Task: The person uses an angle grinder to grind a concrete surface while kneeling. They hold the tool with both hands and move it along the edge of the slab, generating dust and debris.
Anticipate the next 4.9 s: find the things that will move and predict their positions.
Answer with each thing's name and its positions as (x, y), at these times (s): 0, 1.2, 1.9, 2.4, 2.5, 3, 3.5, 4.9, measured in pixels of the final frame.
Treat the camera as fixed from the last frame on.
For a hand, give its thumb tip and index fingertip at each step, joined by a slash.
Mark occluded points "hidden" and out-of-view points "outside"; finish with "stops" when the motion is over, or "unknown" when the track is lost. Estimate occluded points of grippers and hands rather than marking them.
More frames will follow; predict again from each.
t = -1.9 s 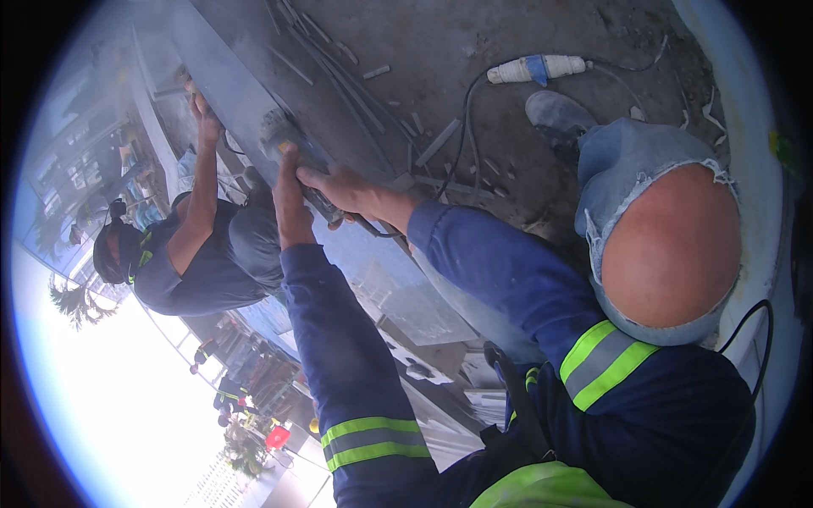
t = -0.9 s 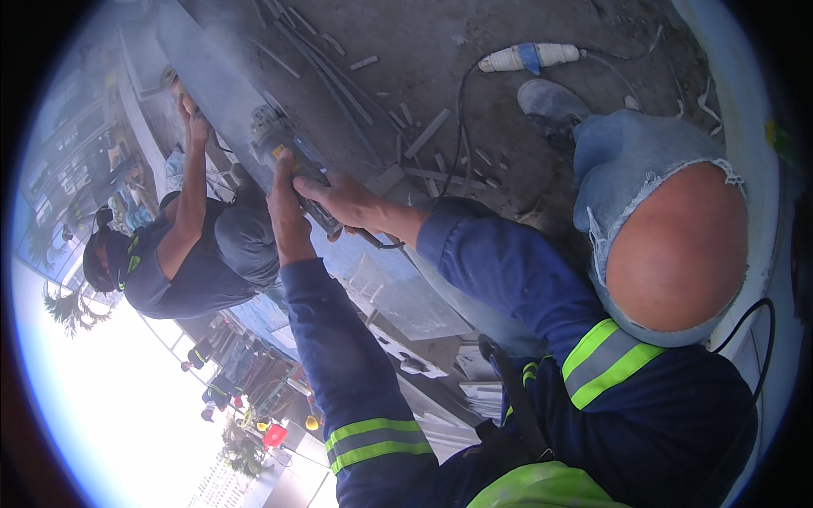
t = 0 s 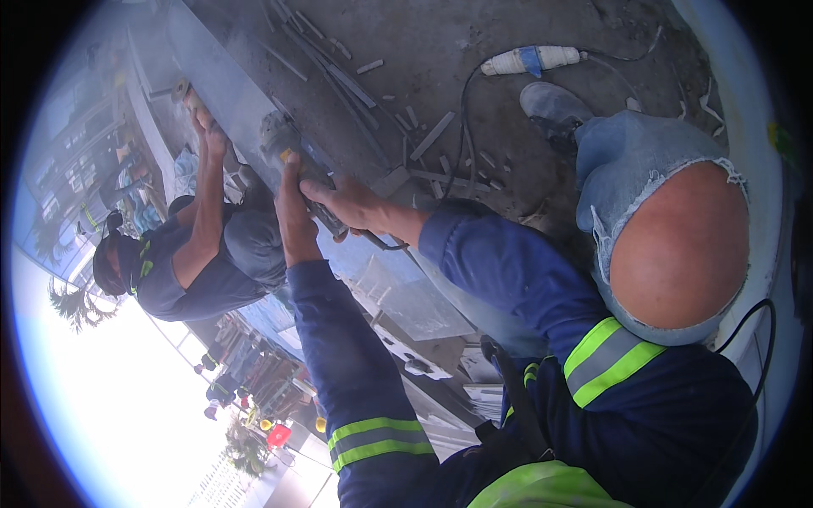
left hand: (290, 156)/(303, 159) (287, 158)/(301, 160) (289, 164)/(306, 167) (293, 172)/(309, 174) (293, 173)/(310, 173) (289, 160)/(302, 164) (291, 168)/(306, 167) (286, 161)/(301, 162)
right hand: (302, 185)/(314, 196) (299, 182)/(313, 200) (301, 193)/(316, 202) (308, 201)/(323, 213) (308, 202)/(326, 212) (302, 187)/(313, 205) (305, 197)/(316, 205) (299, 185)/(314, 209)

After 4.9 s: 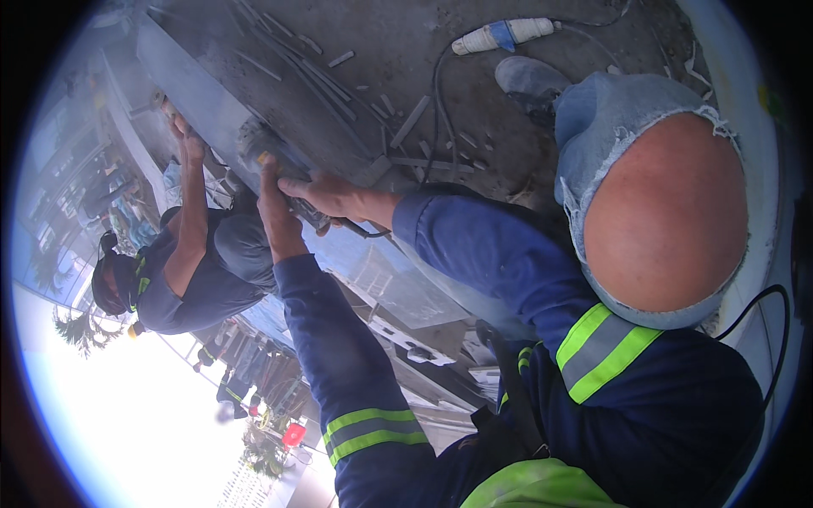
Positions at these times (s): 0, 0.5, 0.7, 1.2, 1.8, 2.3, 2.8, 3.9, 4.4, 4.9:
right hand: (279, 181)/(297, 203) (282, 186)/(301, 201) (282, 184)/(301, 202) (283, 182)/(296, 203) (284, 186)/(303, 202) (284, 180)/(303, 184) (284, 182)/(303, 173) (285, 181)/(304, 182) (292, 186)/(314, 176) (282, 175)/(301, 178)

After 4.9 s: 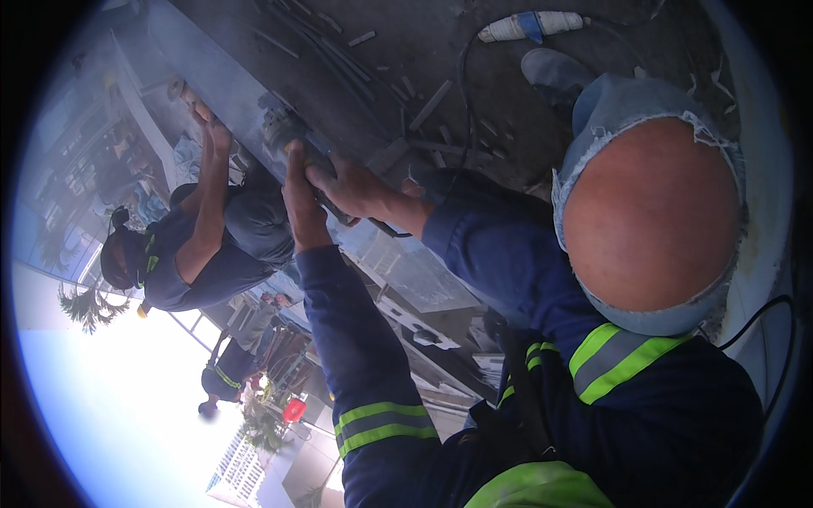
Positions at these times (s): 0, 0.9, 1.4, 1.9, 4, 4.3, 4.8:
grey corded angle grinder: (307, 155) (318, 171) stops
left hand: (291, 144)/(307, 142) (303, 162)/(318, 161) (299, 155)/(312, 155) (305, 160)/(320, 157) (303, 159)/(314, 163) (307, 159)/(319, 164) (305, 159)/(314, 158)
right hand: (307, 169)/(325, 170) (323, 191)/(341, 188) (315, 184)/(331, 182) stops

